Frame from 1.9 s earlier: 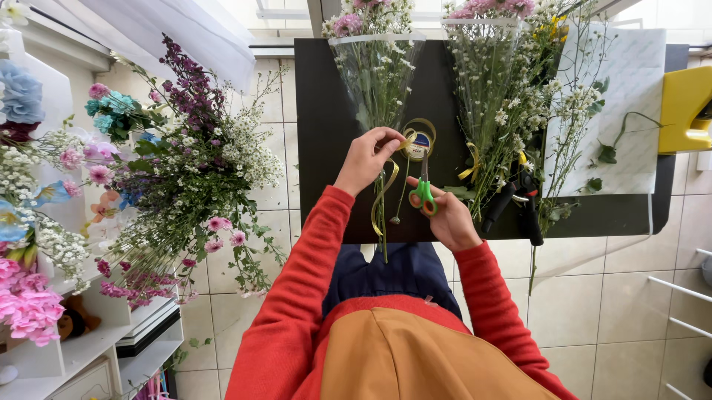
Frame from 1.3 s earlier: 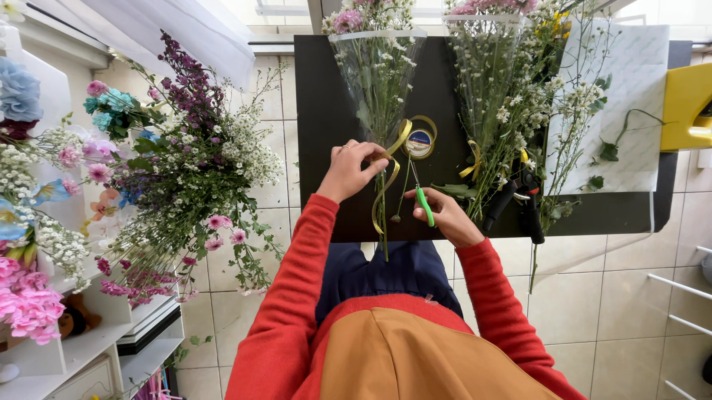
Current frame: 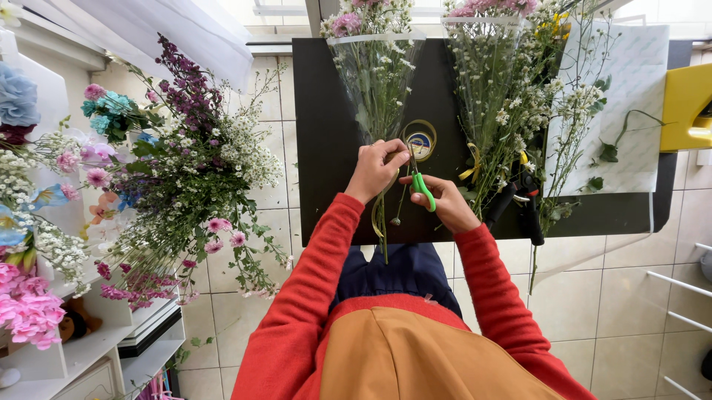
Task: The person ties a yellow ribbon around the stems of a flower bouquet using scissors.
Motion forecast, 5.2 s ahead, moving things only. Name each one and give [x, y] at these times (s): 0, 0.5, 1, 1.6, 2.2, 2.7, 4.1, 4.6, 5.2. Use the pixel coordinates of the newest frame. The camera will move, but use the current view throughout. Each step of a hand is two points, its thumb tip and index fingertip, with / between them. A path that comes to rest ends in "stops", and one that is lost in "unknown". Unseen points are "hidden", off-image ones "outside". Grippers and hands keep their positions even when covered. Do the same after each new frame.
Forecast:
green-handled scissors: [419, 182] [420, 183] [422, 184] [443, 191] [444, 179] [443, 175] [444, 187] stops
yellow ribbon piece: [380, 196] [381, 196] [390, 182] [384, 166] [388, 165] [387, 164] [385, 163] [385, 157] [377, 155]
left hand: [409, 153]/[407, 160] [413, 149]/[408, 164] [407, 154]/[402, 171] [358, 178]/[357, 191] [375, 174]/[371, 178] [372, 176]/[374, 179] [360, 161]/[365, 168] [361, 156]/[365, 162] [350, 149]/[353, 157]
right hand: [407, 197]/[403, 179] [408, 198]/[404, 181] [412, 200]/[408, 185] [446, 209]/[455, 196] [446, 201]/[459, 178] [445, 195]/[458, 177] [394, 190]/[386, 188] [384, 182]/[393, 175] [363, 170]/[370, 169]

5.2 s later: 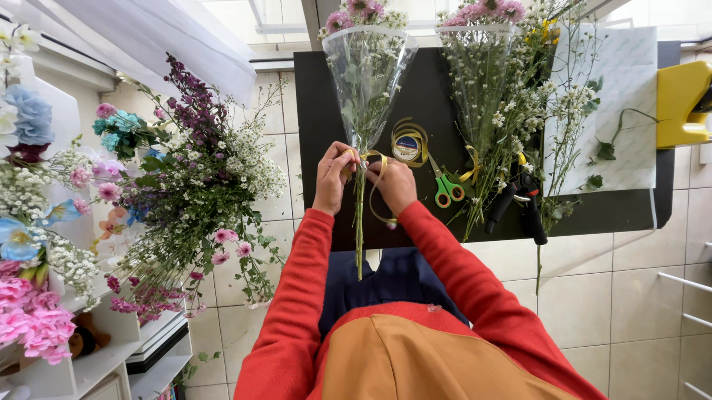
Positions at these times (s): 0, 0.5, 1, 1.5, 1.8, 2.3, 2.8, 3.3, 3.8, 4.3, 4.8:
yellow ribbon piece: [376, 157] [366, 174] [381, 154] [380, 166] [377, 157] [368, 152] [373, 157] [378, 170] [368, 165] [372, 158] [371, 157]
single small pink flower on a stem: [392, 223] [588, 126] [550, 110] stops
left hand: [350, 151]/[353, 159] [354, 172]/[370, 171] [367, 170]/[366, 151] [367, 161]/[370, 159] [374, 161]/[375, 157] [376, 164]/[371, 160] [373, 168]/[365, 154] [353, 167]/[366, 167] [356, 179]/[345, 174] [367, 155]/[368, 158] [370, 159]/[372, 154]
right hand: [363, 173]/[370, 172] [626, 156]/[634, 154] [414, 169]/[405, 158] [377, 186]/[384, 182] [377, 161]/[380, 166] [378, 160]/[370, 154] [377, 159]/[382, 139] [393, 173]/[386, 177] [385, 174]/[386, 172] [373, 164]/[372, 158] [371, 163]/[373, 157]

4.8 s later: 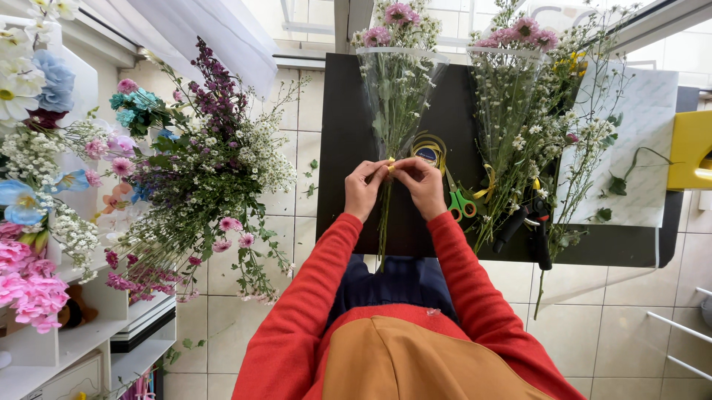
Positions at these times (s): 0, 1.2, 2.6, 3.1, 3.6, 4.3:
left hand: [389, 166]/[392, 162] [394, 177]/[388, 171] [389, 172]/[391, 170] [373, 166]/[380, 164] [371, 170]/[371, 157] [383, 166]/[381, 160]
right hand: [389, 171]/[392, 165] [389, 171]/[395, 161] [395, 181]/[392, 173] [401, 175]/[397, 171] [404, 170]/[398, 168] [398, 161]/[407, 158]

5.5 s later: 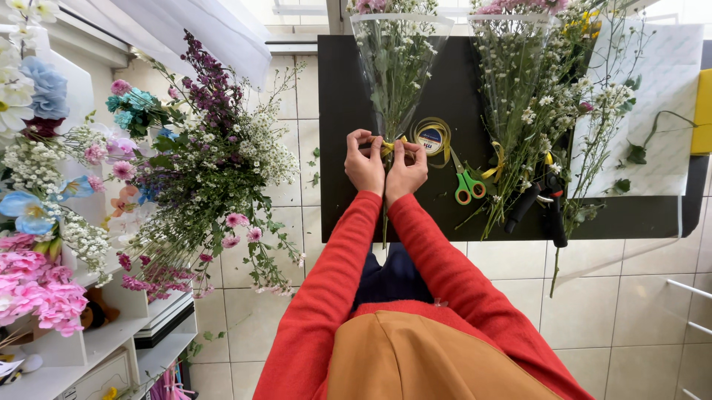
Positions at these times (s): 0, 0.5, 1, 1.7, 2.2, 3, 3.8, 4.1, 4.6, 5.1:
yellow ribbon piece: [389, 146] [390, 145] [389, 146] [397, 149] [393, 143] [389, 138] [387, 136] [389, 136] [392, 129] [396, 135]
left hand: [379, 137]/[369, 136] [378, 136]/[365, 136] [382, 148]/[374, 138] [390, 142]/[387, 138] [387, 139]/[382, 132] [381, 136]/[377, 133] [372, 132]/[370, 131] [370, 132]/[370, 131] [370, 132]/[371, 122] [385, 135]/[395, 128]
right hand: [398, 140]/[403, 144] [403, 141]/[407, 147] [401, 142]/[405, 145] [410, 152]/[415, 154] [398, 142]/[401, 142] [396, 133]/[399, 132] [404, 134]/[408, 135] [404, 136]/[408, 136] [382, 147]/[385, 132] [385, 147]/[388, 146]

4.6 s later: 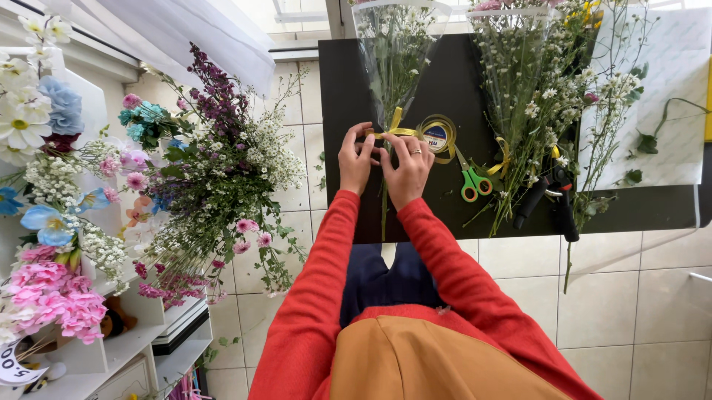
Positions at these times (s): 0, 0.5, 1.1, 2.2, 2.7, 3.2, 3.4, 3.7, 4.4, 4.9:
yellow ribbon piece: [392, 131] [396, 137] [395, 141] stops
left hand: [370, 135]/[371, 125] [385, 137]/[394, 130] [380, 133]/[374, 133] [388, 143]/[383, 143] [385, 136]/[380, 140] [381, 137]/[377, 142] [381, 138]/[376, 141] [383, 149]/[376, 139] [384, 152]/[378, 145] [382, 156]/[382, 152]
right hand: [382, 149]/[385, 134] [386, 149]/[388, 148] [413, 142]/[412, 140] [404, 140]/[407, 141] [403, 139]/[405, 140] [405, 139]/[402, 148] [403, 139]/[401, 147] [402, 137]/[401, 143] [396, 157]/[404, 154] [414, 150]/[414, 145]

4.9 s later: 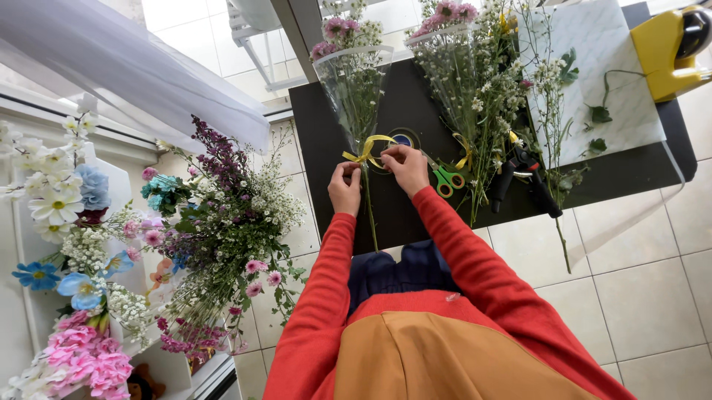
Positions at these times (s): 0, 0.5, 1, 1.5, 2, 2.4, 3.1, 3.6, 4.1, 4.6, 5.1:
green-handled scissors: [442, 176] [442, 176] [442, 176] [441, 172] [437, 184] [427, 186] [435, 189] stops
left hand: [357, 169]/[356, 166] [352, 168]/[356, 166] [358, 167]/[353, 164] [381, 167]/[381, 166] [374, 159]/[379, 155] [374, 168]/[377, 156] [371, 177]/[361, 160] [375, 166]/[372, 158] [377, 169]/[373, 161] [372, 169]/[371, 160] [375, 177]/[374, 177]
right hand: [381, 157]/[381, 153] [388, 170]/[385, 165] [389, 170]/[386, 162] [448, 194]/[452, 168] [450, 209]/[444, 176] [420, 193]/[425, 178] [381, 180]/[383, 167] [384, 183]/[384, 165] [387, 176]/[385, 170] [377, 179]/[380, 173] [377, 185]/[380, 176]

